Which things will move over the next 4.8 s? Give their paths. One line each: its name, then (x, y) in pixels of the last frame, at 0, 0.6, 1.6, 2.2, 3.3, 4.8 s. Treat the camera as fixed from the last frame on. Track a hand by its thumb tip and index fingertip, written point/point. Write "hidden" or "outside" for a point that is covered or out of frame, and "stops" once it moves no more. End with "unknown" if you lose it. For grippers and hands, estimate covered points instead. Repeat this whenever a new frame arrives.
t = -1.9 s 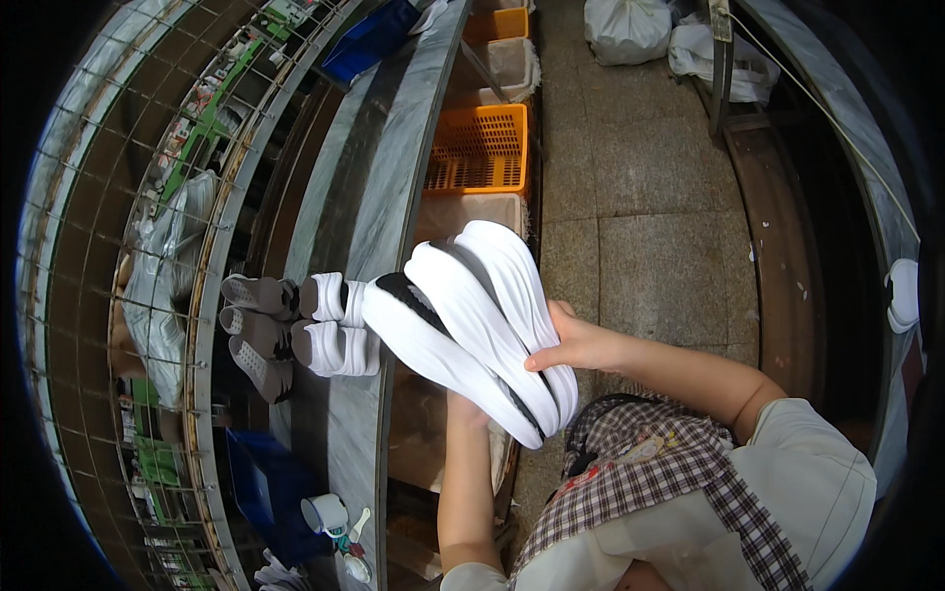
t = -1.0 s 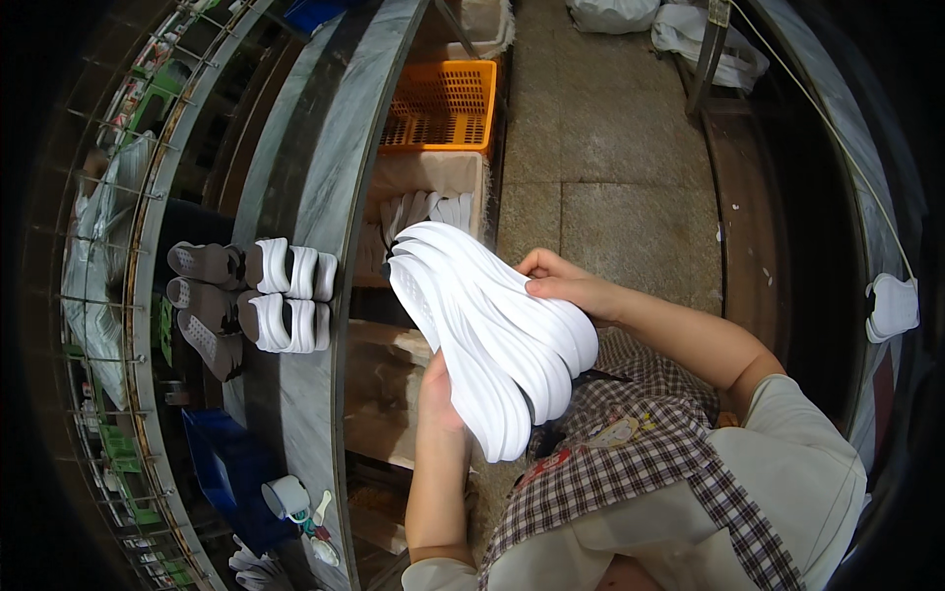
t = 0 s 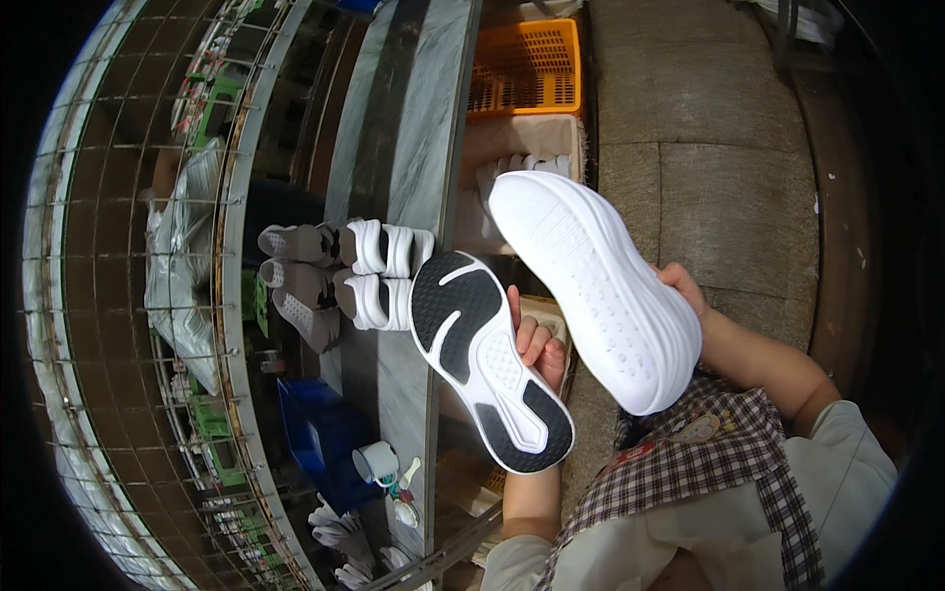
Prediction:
stack of white shoe soles: (569, 310) (571, 318) (579, 280) (591, 315) (596, 437) (536, 343)
pair of white shoe soles: (366, 245) (366, 245) (335, 251) (530, 337) (583, 468) hidden
left hand: (494, 338)/(521, 292) (538, 304)/(532, 285) (376, 279)/(288, 263) (636, 413)/(603, 408) (532, 487)/(536, 453) (546, 351)/(524, 333)
right hand: (659, 280)/(603, 262) (622, 299)/(584, 272) (606, 251)/(579, 243) (593, 287)/(574, 308) (596, 372)/(603, 391) (621, 408)/(623, 401)

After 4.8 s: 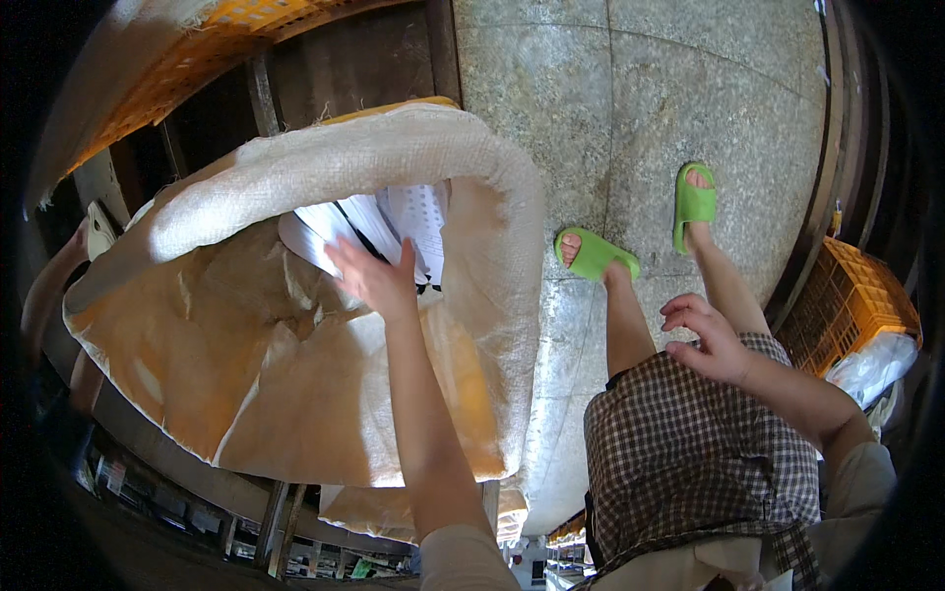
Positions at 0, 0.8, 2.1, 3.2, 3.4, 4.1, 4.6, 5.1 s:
stack of white shoe soles: (376, 236) (367, 258) (363, 231) (313, 510) stops
left hand: (408, 240)/(339, 226) (400, 202)/(380, 182) (434, 221)/(388, 199) unknown
right hand: (670, 352)/(669, 334) (683, 330)/(682, 314) (673, 318)/(674, 305) (835, 320)/(835, 309) (825, 347)/(827, 333) outside unknown

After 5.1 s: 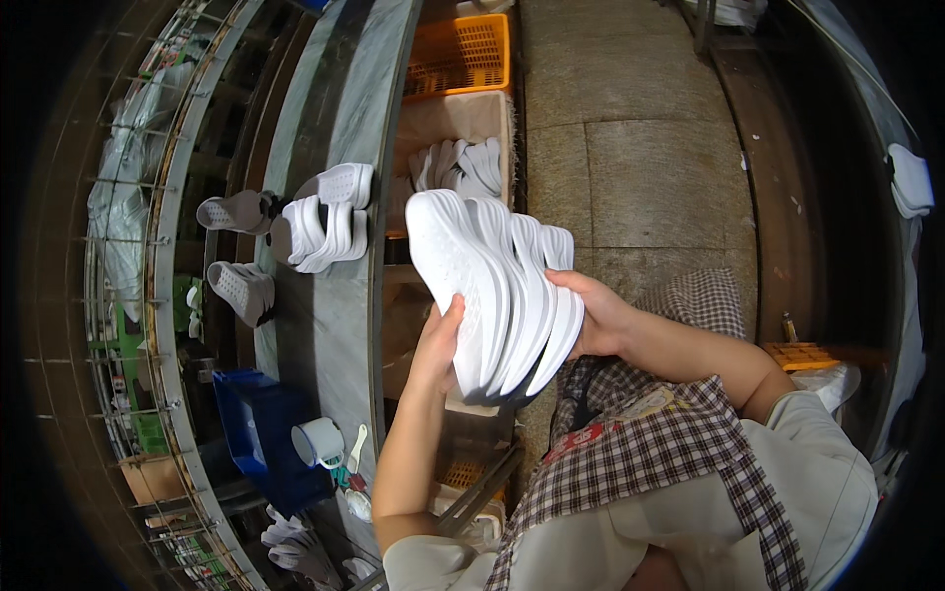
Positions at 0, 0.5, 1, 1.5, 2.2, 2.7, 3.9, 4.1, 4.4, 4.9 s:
stack of white soles with black tread: (492, 295) (552, 299) (549, 303) (542, 262) (520, 225) (506, 224) (583, 251) (586, 240) (588, 239) (575, 254)
left hand: (458, 297)/(464, 289) (506, 280)/(521, 284) (504, 282)/(519, 286) (492, 295)/(508, 271) (452, 240)/(469, 219) (442, 252)/(457, 226) (486, 275)/(519, 237) (481, 281)/(514, 240) (467, 283)/(501, 241) (450, 286)/(480, 239)
right hand: (545, 275)/(523, 294) (600, 270)/(573, 296) (593, 274)/(570, 299) (586, 278)/(607, 236) (604, 290)/(598, 227) (595, 284)/(592, 195) (631, 266)/(574, 226) (636, 258)/(578, 226) (647, 253)/(590, 223) (629, 265)/(577, 233)

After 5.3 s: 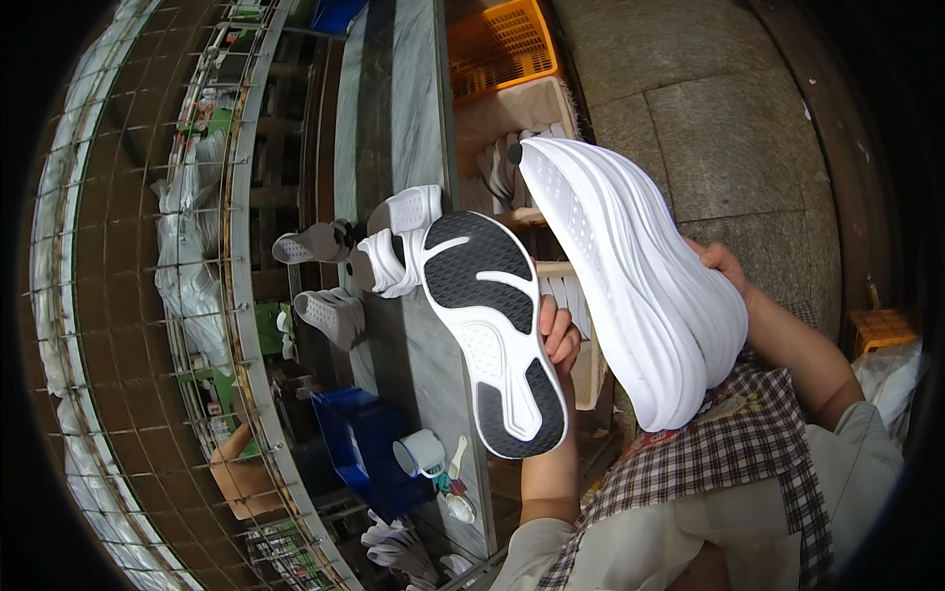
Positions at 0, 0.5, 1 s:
stack of white soles with black tread: (613, 295) (583, 304) (563, 288)
left hand: (517, 319)/(536, 264) (544, 302)/(518, 264) (378, 280)/(357, 278)
right hand: (699, 265)/(647, 238) (615, 281)/(595, 252) (578, 260)/(565, 238)

